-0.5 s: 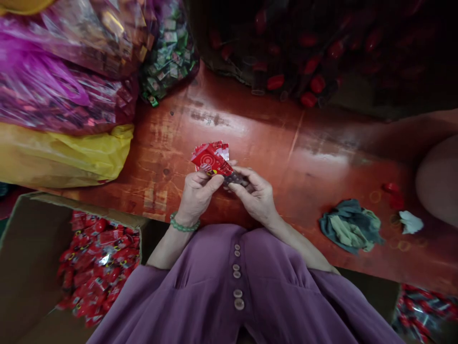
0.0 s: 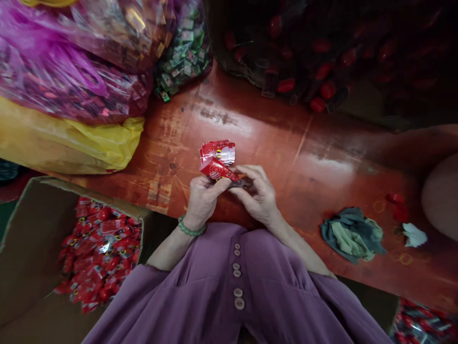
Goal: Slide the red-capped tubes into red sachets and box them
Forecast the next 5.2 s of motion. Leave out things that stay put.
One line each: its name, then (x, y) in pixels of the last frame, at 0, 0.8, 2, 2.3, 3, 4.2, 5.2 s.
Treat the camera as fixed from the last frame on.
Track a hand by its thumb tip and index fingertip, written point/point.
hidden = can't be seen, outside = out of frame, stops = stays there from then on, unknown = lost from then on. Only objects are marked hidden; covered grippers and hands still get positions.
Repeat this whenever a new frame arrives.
red printed sachet: hidden (216, 153) (216, 153) (216, 153) (215, 152) (230, 184) (204, 163)
red-capped clear candy tube: hidden hidden hidden hidden (262, 162) (249, 189) (229, 177)
right hand: (230, 189)/(233, 167) (224, 193)/(222, 189) (252, 93)/(266, 78) (267, 84)/(270, 76) (267, 158)/(259, 146) (250, 182)/(241, 180) (239, 175)/(225, 167)

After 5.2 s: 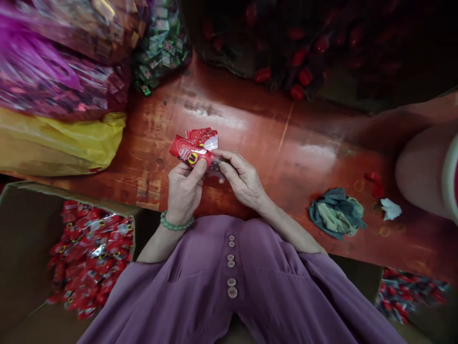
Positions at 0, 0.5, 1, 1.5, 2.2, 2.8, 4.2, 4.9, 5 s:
red printed sachet: (190, 154) (182, 144) (186, 140) (192, 129) (192, 130) (195, 138) (204, 172) (213, 198) (213, 198)
red-capped clear candy tube: (214, 164) (210, 158) (208, 163) (206, 156) (205, 154) (212, 163) (216, 161) (226, 197) (219, 207)
left hand: (208, 161)/(207, 160) (198, 147)/(197, 147) (200, 149)/(205, 153) (206, 141)/(210, 151) (201, 131)/(208, 135) (202, 131)/(213, 137) (223, 173)/(215, 176) (234, 208)/(227, 213) (235, 223)/(222, 228)
right hand: (223, 161)/(210, 155) (221, 159)/(215, 153) (219, 171)/(217, 159) (216, 169)/(216, 155) (214, 166)/(213, 151) (214, 168)/(214, 160) (210, 168)/(201, 159) (215, 198)/(218, 199) (216, 211)/(225, 216)

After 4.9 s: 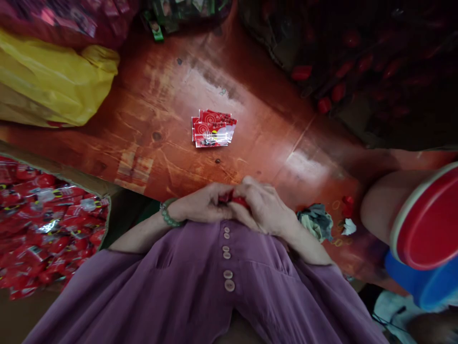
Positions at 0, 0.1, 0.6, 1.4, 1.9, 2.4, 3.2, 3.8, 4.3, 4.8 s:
red printed sachet: (225, 199) (224, 199) (219, 201) (212, 203) (194, 193) (200, 183) (218, 174) (265, 174) hidden hidden
red-capped clear candy tube: (240, 202) (230, 211) (230, 223) (225, 210) (212, 196) (217, 185) (237, 178) (272, 189) (362, 220) (373, 222)
small dark candy ball: (218, 161) (218, 161) (218, 161) (218, 161) (229, 164) (245, 170) hidden hidden hidden hidden
left hand: (249, 217)/(236, 217) (245, 232)/(228, 233) (239, 241)/(227, 238) (230, 228)/(218, 216) (204, 199)/(208, 208) (210, 190)/(218, 195) (226, 181)/(239, 188) (278, 195)/(268, 192) unknown
right hand: (229, 201)/(231, 202) (229, 216)/(236, 222) (233, 227)/(236, 237) (258, 218)/(253, 222) (215, 164)/(214, 160) (240, 170)/(243, 172) (281, 182)/(284, 153) (266, 201)/(289, 173) (362, 230)/(369, 203) (376, 233)/(387, 197)

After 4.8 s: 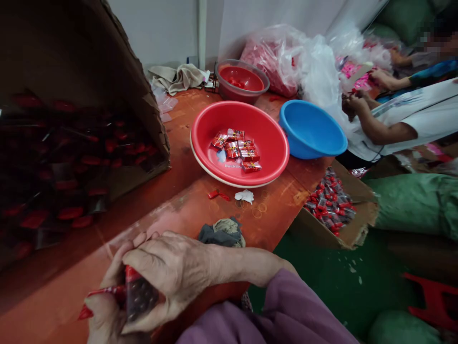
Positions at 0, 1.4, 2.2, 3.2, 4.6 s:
red-capped clear candy tube: (141, 292) (89, 343) outside outside (79, 318)
right hand: (114, 340)/(123, 265) (90, 308)/(63, 320) (66, 314)/(22, 328) outside/(23, 320) (100, 276)/(62, 292)

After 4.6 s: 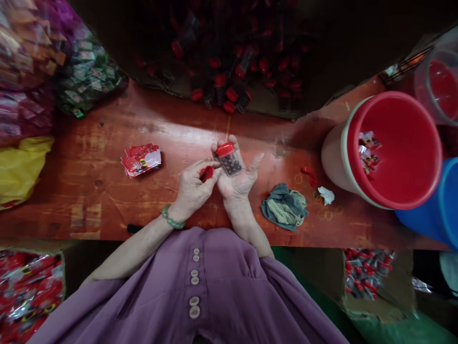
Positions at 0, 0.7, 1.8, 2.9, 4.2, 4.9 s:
red printed sachet: (206, 173) (211, 178) (195, 178) (184, 182) (185, 148) (198, 174)
red-capped clear candy tube: (229, 159) (229, 160) (225, 161) (209, 182) (214, 147) (214, 157)
left hand: (219, 169)/(222, 166) (222, 176)/(227, 170) (202, 174)/(204, 177) (191, 185)/(186, 165) unknown
right hand: (262, 147)/(232, 136) (263, 150)/(230, 139) (236, 147)/(225, 145) (190, 188)/(207, 183) (190, 153)/(207, 150) (201, 157)/(206, 158)

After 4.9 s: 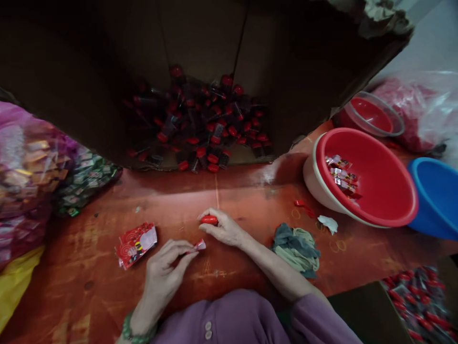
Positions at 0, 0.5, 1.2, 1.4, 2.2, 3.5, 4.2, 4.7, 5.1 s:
red printed sachet: (196, 247) (206, 237) (218, 224) (218, 224) (219, 255) (222, 307) (212, 341) outside (215, 339)
red-capped clear candy tube: (209, 222) (202, 224) (208, 221) (209, 220) (209, 236) (216, 276) (211, 302) (213, 314) (215, 304)
left hand: (192, 249)/(195, 253) (207, 228)/(210, 235) (210, 225)/(218, 222) (210, 225)/(218, 221) (216, 252)/(223, 259) (216, 308)/(222, 320) outside outside outside
right hand: (196, 228)/(201, 224) (191, 234)/(185, 220) (228, 141)/(225, 144) (228, 143)/(225, 145) (205, 242)/(217, 241) (215, 287)/(231, 291) (218, 314)/(214, 286) (212, 333)/(227, 308) (220, 316)/(223, 299)

